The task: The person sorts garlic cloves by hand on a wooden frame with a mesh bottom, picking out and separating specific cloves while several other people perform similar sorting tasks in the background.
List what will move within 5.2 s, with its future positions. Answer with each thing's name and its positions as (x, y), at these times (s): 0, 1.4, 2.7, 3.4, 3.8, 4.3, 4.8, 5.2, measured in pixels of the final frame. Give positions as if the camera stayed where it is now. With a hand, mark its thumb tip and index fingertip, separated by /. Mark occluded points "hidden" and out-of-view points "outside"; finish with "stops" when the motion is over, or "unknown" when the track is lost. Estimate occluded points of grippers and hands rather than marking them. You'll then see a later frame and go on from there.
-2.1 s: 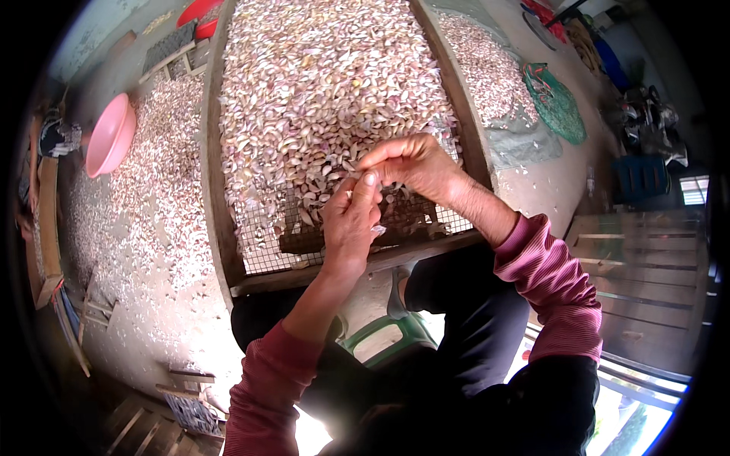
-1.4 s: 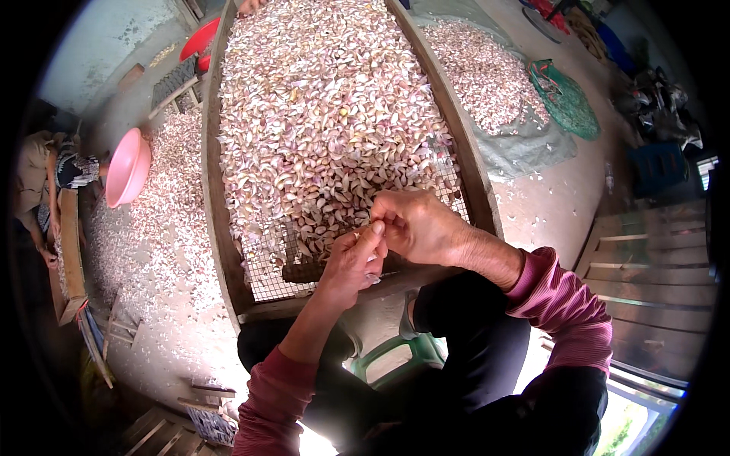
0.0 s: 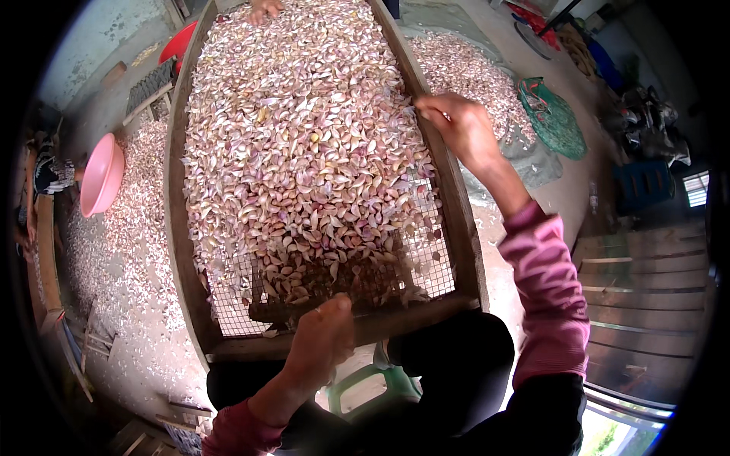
handful of garlic cloves and skins: hidden hidden hidden (341, 358) (342, 323) (343, 332) stops
white garlic clove: hidden hidden (404, 112) (429, 137) (398, 189) hidden hidden hidden
left hand: (342, 298)/(336, 329) (346, 305)/(341, 331) (345, 303)/(334, 330) (339, 295)/(339, 325) (346, 277)/(360, 280) (353, 286)/(363, 290) stops
right hand: (430, 112)/(425, 103) (379, 83)/(373, 80) (417, 122)/(409, 117) (440, 135)/(435, 128) (408, 188)/(398, 179) (438, 138)/(429, 133) (427, 164)/(411, 149) (431, 166)/(419, 146)

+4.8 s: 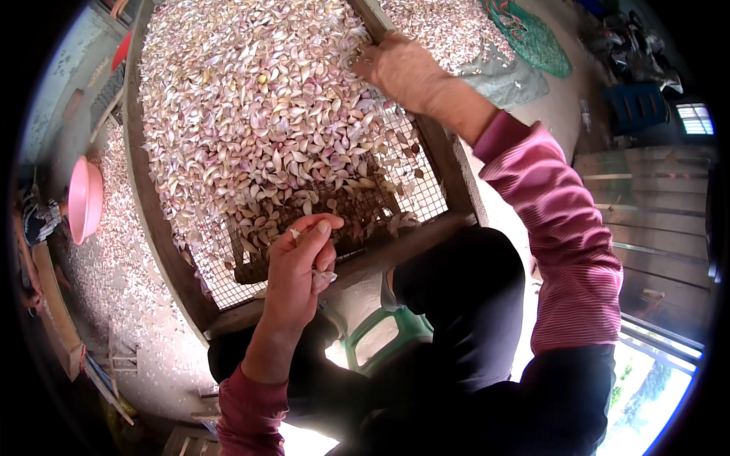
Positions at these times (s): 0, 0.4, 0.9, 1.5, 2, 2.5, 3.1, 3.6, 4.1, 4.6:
handful of garlic cloves and skins: (324, 277) (324, 280) (304, 273) (303, 269) (304, 269) (305, 267) (307, 265) (307, 263) (319, 264) (315, 267)
left hand: (324, 222)/(338, 224) (321, 223)/(336, 227) (294, 217)/(309, 217) (289, 215)/(306, 213) (290, 213)/(307, 212) (291, 213)/(307, 213) (294, 209)/(309, 210) (293, 208)/(309, 208) (305, 211)/(320, 212) (295, 210)/(313, 210)
right hand: (393, 81)/(372, 69) (393, 79)/(376, 62) (368, 91)/(366, 92) (372, 123)/(370, 118) (386, 115)/(378, 113) (378, 115)/(374, 111) (373, 130)/(371, 125) (348, 157)/(337, 150) (321, 129)/(302, 125) (316, 94)/(305, 89)

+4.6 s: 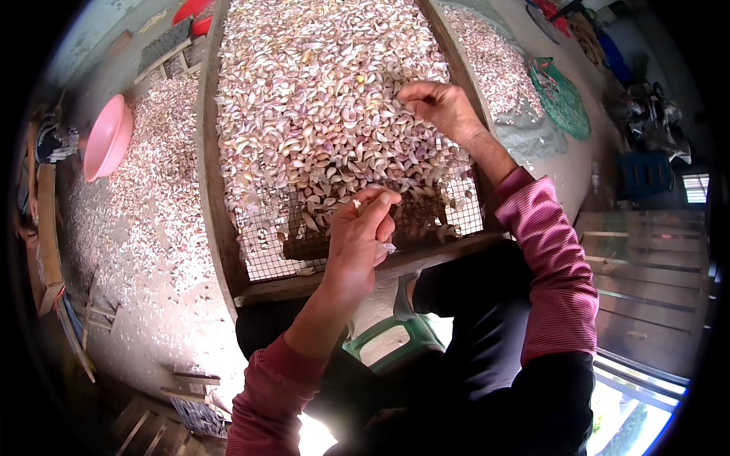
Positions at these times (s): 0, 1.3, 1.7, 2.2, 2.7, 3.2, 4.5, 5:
handful of garlic cloves and skins: (387, 247) (387, 238) (361, 210) (371, 233) hidden hidden hidden (348, 214)
pale garlic clove: hidden (353, 89) (361, 140) hidden hidden hidden hidden hidden
garlic clove with loose skin: hidden hidden hidden hidden hidden hidden (255, 118) (302, 107)
left hand: (385, 194)/(395, 199) (382, 185)/(391, 190) (320, 164)/(354, 168) (341, 167)/(354, 212) (345, 169)/(357, 208) (340, 163)/(353, 202) (339, 163)/(355, 200) (309, 159)/(334, 183)
right hand: (404, 108)/(395, 101) (354, 89)/(350, 85) (363, 139)/(357, 135) (310, 93)/(306, 89) (308, 98)/(306, 94) (283, 104)/(275, 98) (262, 119)/(261, 113) (289, 94)/(283, 103)

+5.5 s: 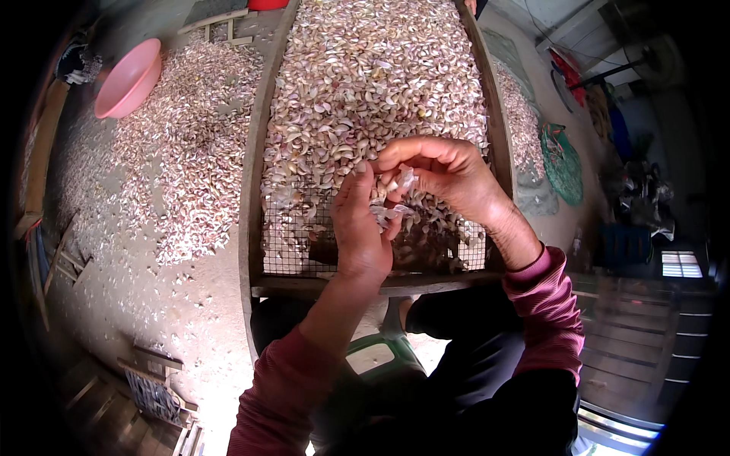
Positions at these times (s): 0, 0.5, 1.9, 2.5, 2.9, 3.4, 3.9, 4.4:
garlic clove with loose skin: (403, 180) (421, 158) hidden hidden hidden hidden hidden hidden
left hand: (361, 162)/(381, 170) (377, 166)/(399, 159) (478, 327)/(476, 338) (472, 332)/(466, 340) (464, 240)/(469, 261) (487, 282)/(466, 309) (485, 282)/(465, 307) (485, 277)/(465, 303)
right hand: (404, 177)/(384, 157) (424, 156)/(413, 126) (411, 182)/(404, 174) (402, 198)/(393, 187) (453, 181)/(448, 166) (391, 181)/(384, 175) (398, 180)/(375, 179) (388, 195)/(380, 190)

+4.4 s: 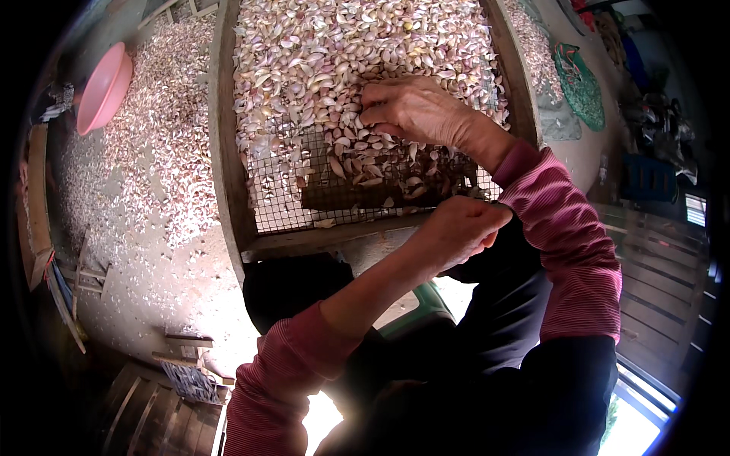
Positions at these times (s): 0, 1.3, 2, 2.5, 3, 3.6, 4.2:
handful of garlic cloves and skins: hidden (437, 196) (417, 179) (440, 200) hidden hidden hidden
curved white garlic clove: hidden (421, 90) (465, 98) (465, 139) hidden hidden hidden
left hand: (510, 209)/(488, 243) (453, 135)/(467, 158) (432, 124)/(444, 132) (466, 149)/(470, 164) (512, 284)/(498, 300) (513, 278)/(486, 292) (520, 253)/(489, 268)
right hand: (382, 123)/(373, 117) (426, 90)/(410, 82) (470, 103)/(453, 100) (465, 121)/(447, 103) (419, 139)/(405, 133) (417, 137)/(413, 133) (407, 100)/(399, 88)

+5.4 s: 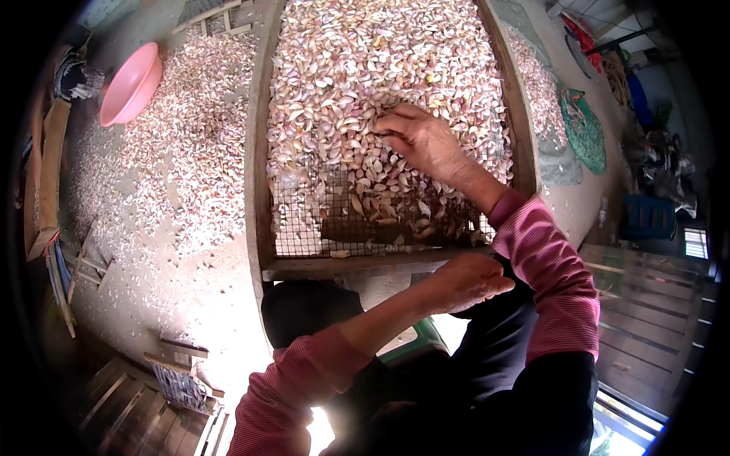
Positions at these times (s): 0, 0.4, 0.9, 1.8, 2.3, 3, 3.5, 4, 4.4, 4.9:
slender pale garlic clove: hidden hidden hidden hidden hidden (384, 82) (395, 71) (390, 83) (391, 114) hidden
left hand: (513, 284)/(489, 294) (514, 283)/(488, 296) (511, 290)/(489, 298) (510, 282)/(488, 290) (502, 246)/(484, 269) (502, 251)/(488, 270) (507, 249)/(490, 268) (505, 250)/(490, 267) (505, 250)/(487, 268) (509, 260)/(505, 251)
right hand: (387, 141)/(382, 128) (371, 151)/(375, 148) (422, 92)/(416, 88) (405, 100)/(395, 89) (425, 125)/(417, 115) (387, 81)/(381, 77) (403, 67)/(390, 61) (403, 79)/(384, 72) (390, 104)/(382, 103) (347, 67)/(344, 53)

